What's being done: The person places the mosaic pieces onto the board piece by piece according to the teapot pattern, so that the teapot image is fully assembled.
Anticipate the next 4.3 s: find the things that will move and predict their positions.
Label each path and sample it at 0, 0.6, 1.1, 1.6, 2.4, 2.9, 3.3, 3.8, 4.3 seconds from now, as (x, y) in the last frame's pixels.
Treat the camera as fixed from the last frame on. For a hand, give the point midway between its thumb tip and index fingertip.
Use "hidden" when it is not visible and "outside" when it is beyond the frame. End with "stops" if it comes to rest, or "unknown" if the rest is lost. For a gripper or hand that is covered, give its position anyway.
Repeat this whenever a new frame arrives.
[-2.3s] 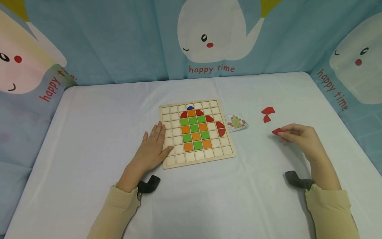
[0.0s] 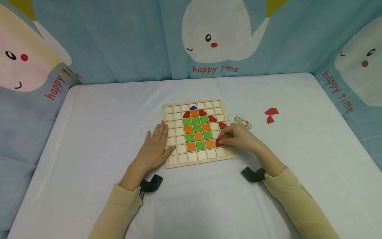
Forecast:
right hand: (215, 142) (214, 142) (217, 142) (219, 140) (244, 121) (271, 108) (277, 107) (275, 108) (274, 108)

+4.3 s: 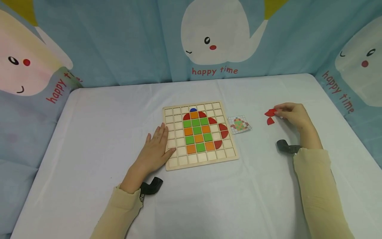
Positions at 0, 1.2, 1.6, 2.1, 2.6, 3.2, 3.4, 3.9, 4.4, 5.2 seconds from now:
red quarter-circle mosaic piece: (273, 111) (273, 112) (273, 109) (276, 108) (268, 105) (251, 109) (242, 111) (220, 116) (200, 120) (173, 133)
right hand: (274, 110) (273, 112) (275, 109) (279, 106) (272, 103) (252, 106) (243, 109) (220, 114) (200, 118) (171, 130)

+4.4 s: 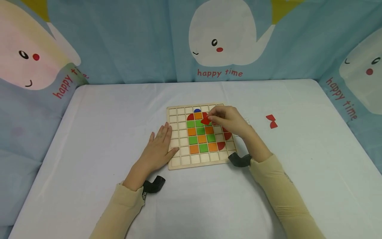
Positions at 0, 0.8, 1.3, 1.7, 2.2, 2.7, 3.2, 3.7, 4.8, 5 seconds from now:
red quarter-circle mosaic piece: (205, 121) (178, 132) (174, 133) stops
right hand: (205, 118) (175, 129) (171, 130) (170, 131) (170, 131) (171, 130) (180, 125) (196, 124) (246, 114) (255, 112)

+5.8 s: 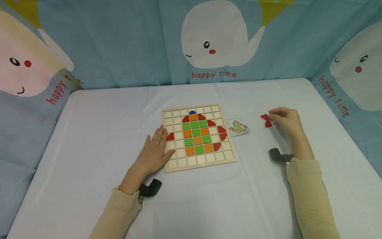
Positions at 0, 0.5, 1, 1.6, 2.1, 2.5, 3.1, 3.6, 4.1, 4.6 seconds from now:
red quarter-circle mosaic piece: (265, 117) (264, 116) (264, 116) (263, 115) (263, 114) (263, 113) (265, 113) (266, 109) (261, 107) (249, 107)
right hand: (268, 113) (266, 114) (264, 116) (262, 116) (262, 114) (265, 112) (267, 112) (267, 108) (262, 105) (250, 106)

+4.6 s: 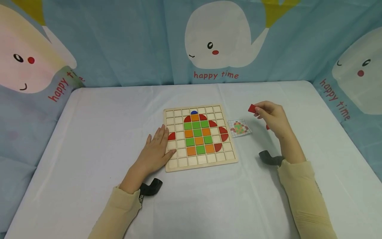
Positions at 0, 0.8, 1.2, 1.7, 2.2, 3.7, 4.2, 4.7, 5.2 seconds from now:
red quarter-circle mosaic piece: (252, 108) (238, 114) (230, 118) (209, 123) (191, 127) (179, 135) stops
right hand: (252, 107) (236, 113) (228, 117) (207, 123) (189, 126) (175, 133) stops

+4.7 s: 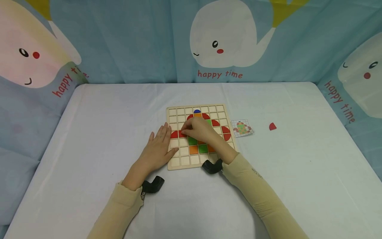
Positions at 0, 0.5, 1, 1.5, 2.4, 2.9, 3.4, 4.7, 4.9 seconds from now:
right hand: (177, 133) (179, 131) (183, 129) (198, 131) (226, 130) (243, 129) (260, 124) (274, 126) (273, 126)

